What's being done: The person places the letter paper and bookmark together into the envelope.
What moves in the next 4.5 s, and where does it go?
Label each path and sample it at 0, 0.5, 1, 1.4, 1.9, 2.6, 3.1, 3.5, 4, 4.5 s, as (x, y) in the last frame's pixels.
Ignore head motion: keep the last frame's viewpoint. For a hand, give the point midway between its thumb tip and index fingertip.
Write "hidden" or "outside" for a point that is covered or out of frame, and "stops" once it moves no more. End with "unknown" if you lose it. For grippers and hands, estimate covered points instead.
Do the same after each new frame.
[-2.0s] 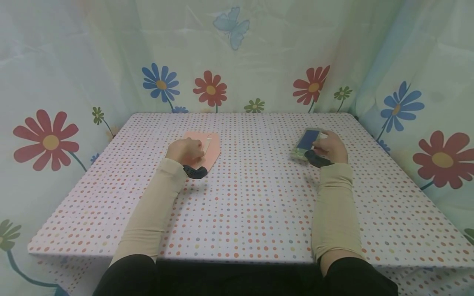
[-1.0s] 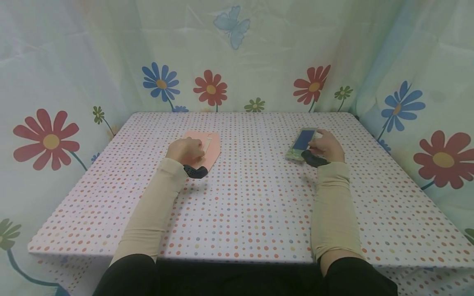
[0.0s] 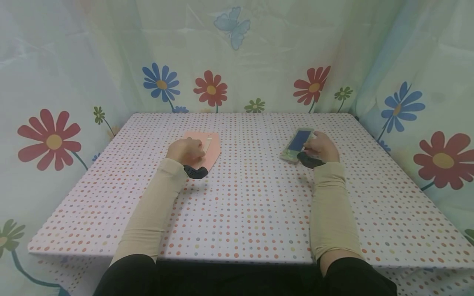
green and blue bookmark: (297, 145) (295, 145) (294, 145) (293, 145) (291, 146) stops
right hand: (321, 138) (320, 137) (317, 137) (315, 137) (312, 138) stops

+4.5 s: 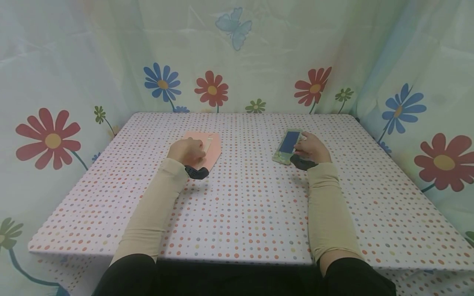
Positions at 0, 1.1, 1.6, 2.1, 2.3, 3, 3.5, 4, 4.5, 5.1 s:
green and blue bookmark: (288, 146) (285, 145) (282, 144) (278, 144) (277, 143) (265, 141) (258, 139) (246, 139) (228, 144) (217, 150)
right hand: (310, 139) (307, 136) (304, 136) (300, 136) (299, 135) (288, 133) (281, 130) (268, 129) (251, 134) (240, 140)

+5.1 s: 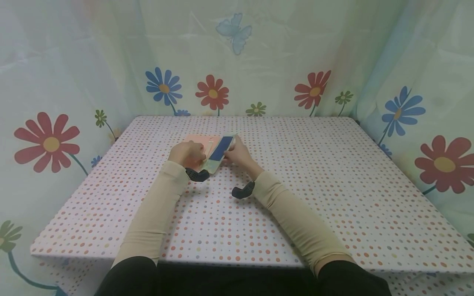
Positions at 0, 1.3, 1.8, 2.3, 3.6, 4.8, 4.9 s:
green and blue bookmark: (218, 153) (211, 156) (211, 157) (210, 158) (209, 157) stops
right hand: (241, 143) (231, 149) (227, 152) (226, 157) (228, 150) (218, 156) (217, 157)

